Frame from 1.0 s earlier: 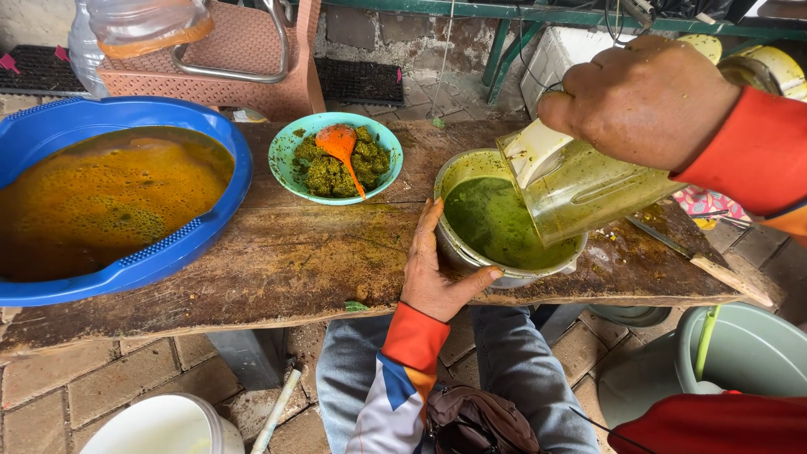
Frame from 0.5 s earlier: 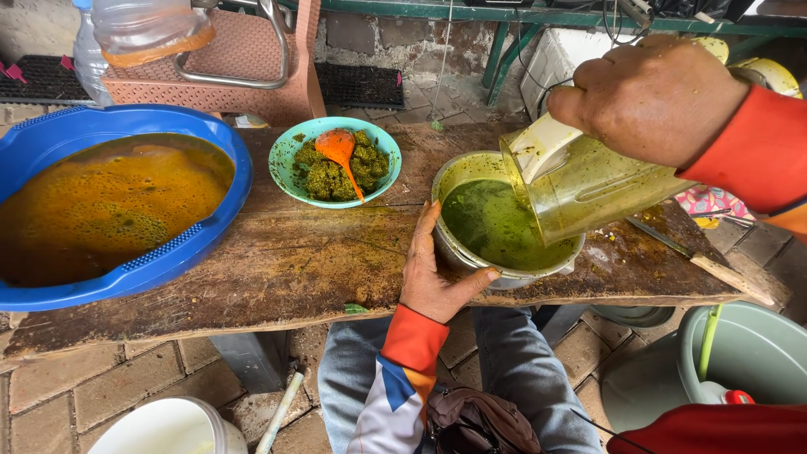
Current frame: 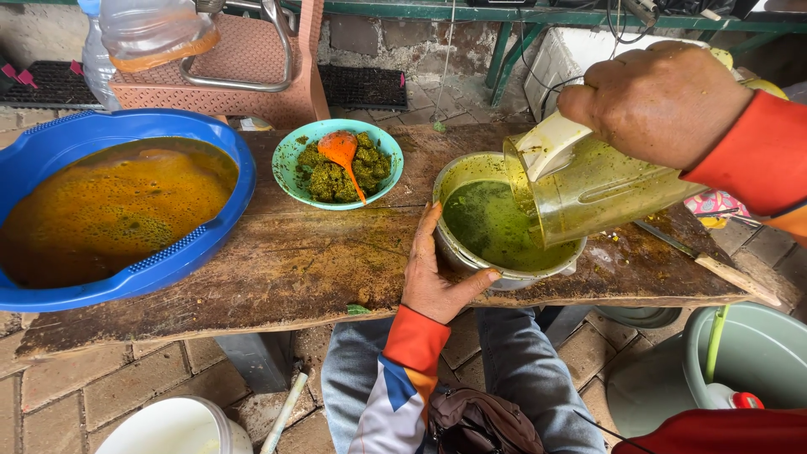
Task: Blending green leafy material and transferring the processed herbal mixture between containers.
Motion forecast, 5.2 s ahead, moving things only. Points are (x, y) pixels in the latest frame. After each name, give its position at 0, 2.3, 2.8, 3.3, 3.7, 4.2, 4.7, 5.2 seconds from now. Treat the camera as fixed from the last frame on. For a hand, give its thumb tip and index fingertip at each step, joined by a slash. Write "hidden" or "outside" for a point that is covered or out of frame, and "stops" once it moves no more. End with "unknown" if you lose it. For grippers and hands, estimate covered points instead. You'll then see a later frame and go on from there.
clear green-stained blender jar: (620, 174) hidden (713, 13) stops
orange plastic spoon: (343, 156) (343, 156) (343, 156) (343, 156) (346, 154) (374, 113) (561, 186) (512, 243)

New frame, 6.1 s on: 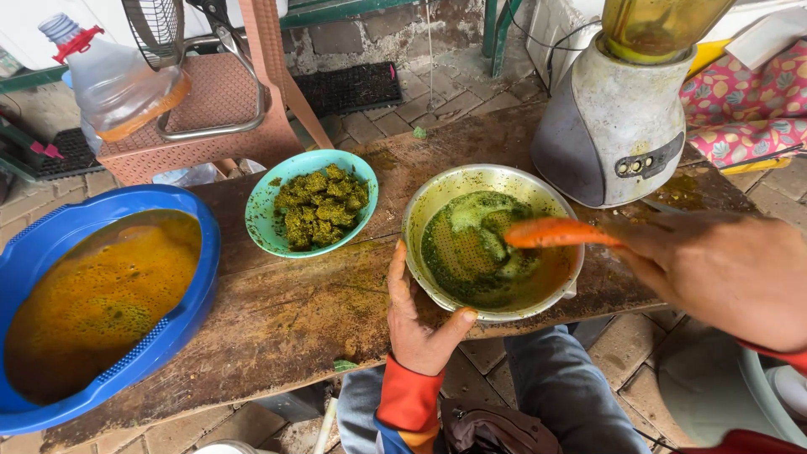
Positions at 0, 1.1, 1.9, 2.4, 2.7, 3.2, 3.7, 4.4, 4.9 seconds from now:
orange plastic spoon: (565, 233) (494, 267) (496, 192) (575, 252) (524, 226) (552, 210) (570, 251) (557, 244) (525, 179)
right hand: (622, 266)/(602, 233) (549, 278)/(531, 249) (540, 215)/(528, 190) (643, 259)/(612, 237) (581, 244)/(559, 215) (593, 226)/(588, 203) (635, 241)/(599, 225) (607, 239)/(582, 224) (577, 195)/(557, 174)

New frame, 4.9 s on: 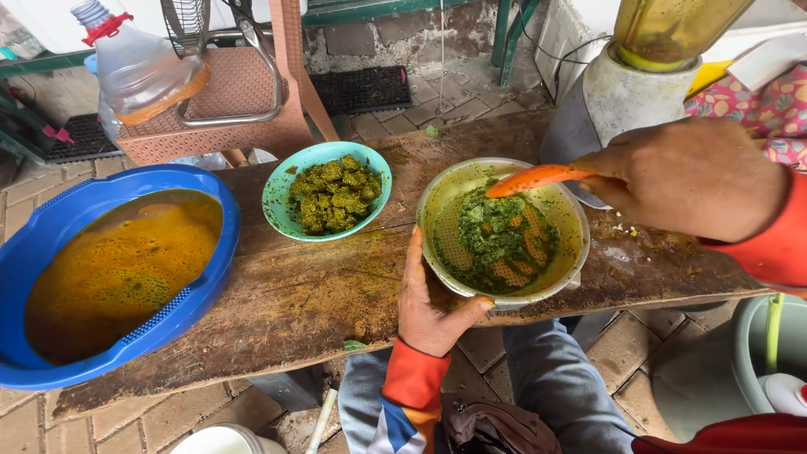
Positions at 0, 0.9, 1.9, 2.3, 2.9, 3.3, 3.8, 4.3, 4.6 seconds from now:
orange plastic spoon: (545, 177) (496, 246) (581, 258) (538, 205) (532, 221) (520, 227) (507, 219) (504, 218) (522, 199)
right hand: (596, 194)/(577, 173) (557, 252)/(528, 232) (658, 259)/(622, 242) (593, 213)/(577, 182) (579, 243)/(563, 220) (570, 252)/(560, 237) (552, 235)/(547, 226) (555, 237)/(542, 221) (563, 201)/(550, 196)

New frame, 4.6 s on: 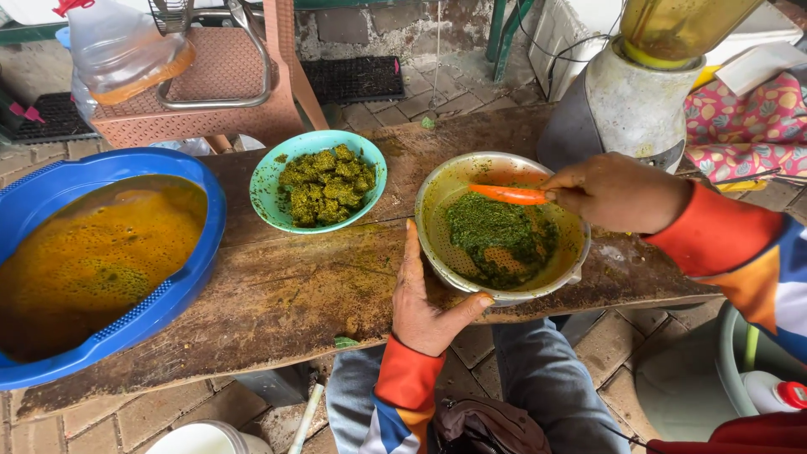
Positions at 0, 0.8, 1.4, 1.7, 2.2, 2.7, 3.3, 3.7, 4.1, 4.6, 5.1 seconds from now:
orange plastic spoon: (517, 195) (492, 245) (506, 209) (497, 212) (484, 230) (556, 233) (548, 215) (538, 217) (525, 209) (546, 238) (564, 183)
left hand: (489, 299)/(403, 222) (479, 293)/(416, 226) (484, 293)/(407, 219) (482, 288)/(410, 217) (482, 291)/(410, 219) (482, 290)/(419, 223) (479, 292)/(419, 226) (477, 292)/(419, 227) (479, 292)/(421, 225) (482, 292)/(421, 225) (480, 296)/(422, 232)
right hand: (557, 199)/(545, 193) (547, 266)/(537, 252) (548, 214)/(535, 211) (545, 230)/(536, 219) (532, 252)/(527, 237) (607, 243)/(588, 228) (589, 217)/(575, 202) (581, 234)/(575, 228) (564, 228)/(551, 219) (598, 251)/(580, 239) (623, 174)/(618, 161)

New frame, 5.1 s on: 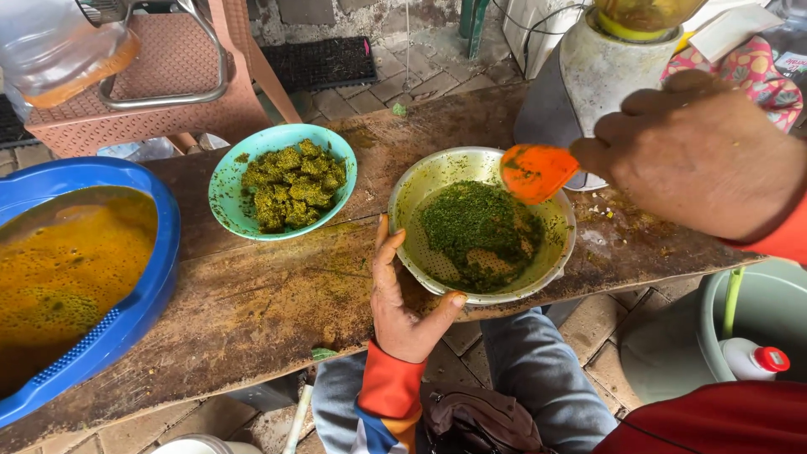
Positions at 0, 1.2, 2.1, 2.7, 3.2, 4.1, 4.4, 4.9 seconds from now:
orange plastic spoon: (545, 170) (565, 210) (551, 258) (515, 198) (480, 214) (470, 205) (468, 207) (508, 183)
right hand: (607, 158)/(602, 144) (605, 196)/(620, 189) (594, 246)/(569, 235) (566, 218)/(549, 208) (525, 227)/(527, 214) (526, 227)/(504, 211) (524, 230)/(506, 218) (578, 205)/(551, 167)

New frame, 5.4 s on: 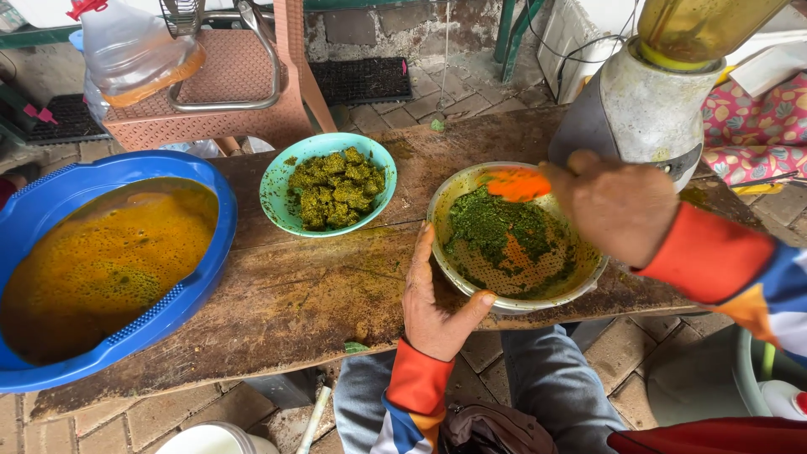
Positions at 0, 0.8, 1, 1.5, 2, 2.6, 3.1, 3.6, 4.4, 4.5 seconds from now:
orange plastic spoon: (526, 184) (492, 211) (496, 253) (519, 201) (522, 203) (561, 203) (574, 237) (578, 256) (593, 243) (577, 235)
left hand: (492, 294)/(425, 228) (488, 297)/(437, 234) (487, 298)/(436, 238) (499, 300)/(456, 244) stops
right hand: (567, 190)/(558, 168) (553, 205)/(513, 184) (559, 241)/(509, 225) (567, 211)/(551, 192) (588, 204)/(549, 182) (628, 216)/(591, 186) (636, 234)/(604, 205) (643, 252)/(585, 234) (658, 221)/(599, 218) (649, 207)/(593, 209)

